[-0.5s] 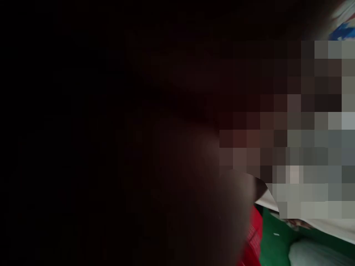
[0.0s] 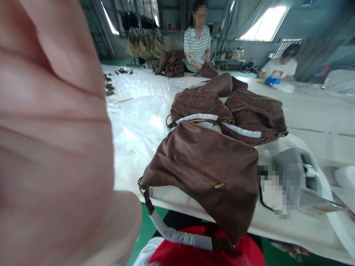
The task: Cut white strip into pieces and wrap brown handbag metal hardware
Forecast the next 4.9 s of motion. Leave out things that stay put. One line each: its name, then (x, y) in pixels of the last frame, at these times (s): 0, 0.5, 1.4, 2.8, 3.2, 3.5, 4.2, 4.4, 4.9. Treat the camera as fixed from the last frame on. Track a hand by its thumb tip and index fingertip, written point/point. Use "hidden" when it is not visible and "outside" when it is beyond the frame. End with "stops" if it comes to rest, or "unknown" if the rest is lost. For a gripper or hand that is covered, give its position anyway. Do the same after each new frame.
short white strip piece: hidden (205, 187) (211, 186) (217, 184) stops

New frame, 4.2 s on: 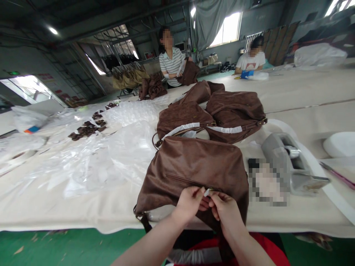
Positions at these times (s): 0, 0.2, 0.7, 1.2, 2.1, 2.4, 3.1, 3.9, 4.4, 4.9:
short white strip piece: (207, 193) (208, 192) (207, 192) (208, 192) (207, 195) (207, 196) (210, 201) (207, 203) (207, 199) (209, 201)
left hand: (205, 189)/(211, 196) (211, 192)/(211, 197) (212, 194)/(207, 196) (210, 194)/(207, 197) (203, 200)/(206, 192) (205, 199)/(209, 198) (206, 206)/(210, 203) (204, 208)/(207, 203) (203, 202)/(208, 199) (203, 209)/(209, 206)
right hand: (208, 190)/(209, 199) (208, 192)/(209, 201) (334, 175)/(319, 175) (321, 186)/(316, 189) (209, 197)/(214, 206) (208, 201)/(210, 207) (207, 201)/(212, 208) (208, 202)/(212, 213) (207, 200)/(207, 210) (207, 200)/(211, 211)

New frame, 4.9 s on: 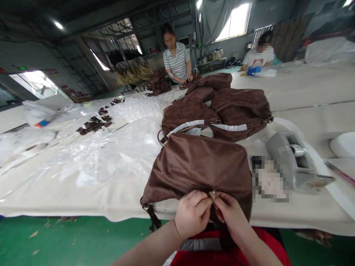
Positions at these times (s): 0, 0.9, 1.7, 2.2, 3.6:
short white strip piece: (213, 194) (220, 185) (213, 184) (214, 183) hidden
left hand: (207, 202)/(212, 199) (216, 183)/(213, 183) (211, 173)/(213, 175) (213, 181)/(211, 177) (189, 173)/(188, 156)
right hand: (210, 193)/(215, 204) (222, 188)/(224, 192) (216, 186)/(217, 187) (219, 186)/(219, 188) (216, 185)/(208, 183)

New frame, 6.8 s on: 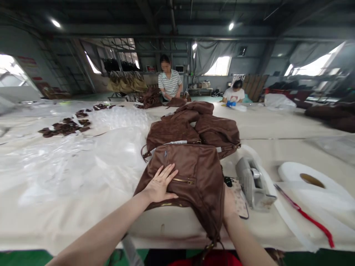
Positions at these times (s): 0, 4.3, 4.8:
brown leather handbag: (186, 181) (178, 185) (178, 185)
left hand: (176, 198)/(178, 172) (115, 166)/(111, 163) (107, 158)/(106, 151)

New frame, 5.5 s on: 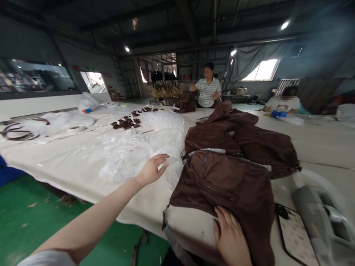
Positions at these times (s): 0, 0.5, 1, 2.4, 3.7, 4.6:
long white strip piece: hidden (172, 222) (171, 243) (196, 239) (210, 219) (219, 215)
left hand: (165, 164)/(168, 162) (180, 216)/(174, 219) (182, 244)/(173, 246) (197, 243)/(191, 252) (212, 216)/(206, 229) (227, 210)/(225, 216)
right hand: (216, 223)/(215, 210) (215, 199)/(216, 194) (222, 212)/(216, 208) (208, 231)/(206, 229) unknown

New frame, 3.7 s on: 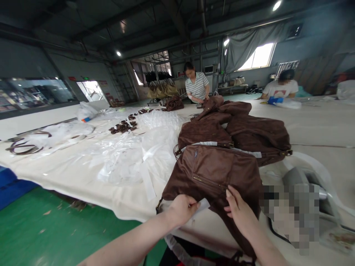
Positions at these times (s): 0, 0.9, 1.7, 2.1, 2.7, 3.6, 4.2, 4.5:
long white strip piece: (199, 208) (208, 204) (208, 224) (210, 220) (207, 212) (218, 194) (220, 196) (208, 216)
left hand: (200, 205)/(194, 217) (215, 198)/(215, 204) (218, 191)/(216, 196) (218, 194)/(215, 198) (221, 193)/(216, 199) (216, 197)/(217, 198) (218, 201)/(220, 200) (220, 190)/(220, 201)

